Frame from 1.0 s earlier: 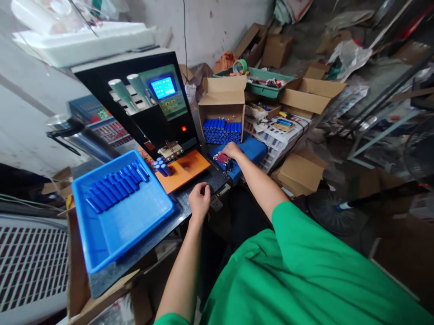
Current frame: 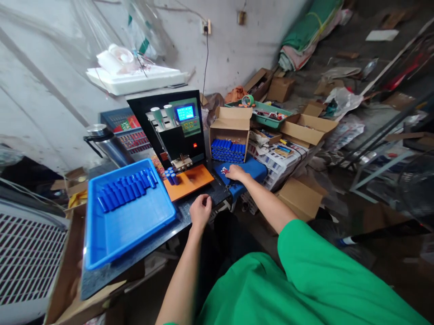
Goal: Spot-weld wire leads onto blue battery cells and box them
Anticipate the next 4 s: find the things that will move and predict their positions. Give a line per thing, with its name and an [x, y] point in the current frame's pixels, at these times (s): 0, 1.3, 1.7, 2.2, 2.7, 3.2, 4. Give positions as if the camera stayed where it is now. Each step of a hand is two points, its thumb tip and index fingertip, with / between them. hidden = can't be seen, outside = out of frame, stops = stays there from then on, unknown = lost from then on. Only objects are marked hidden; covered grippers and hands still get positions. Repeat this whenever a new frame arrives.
red and black wire lead: hidden hidden hidden [242, 163] [231, 175] [211, 190] [207, 193]
left hand: [209, 197]/[210, 197] [210, 197]/[208, 197] [209, 197]/[208, 197] [210, 196]/[208, 197] [214, 193]/[213, 192] [212, 190]/[211, 194] [186, 185]/[182, 189]

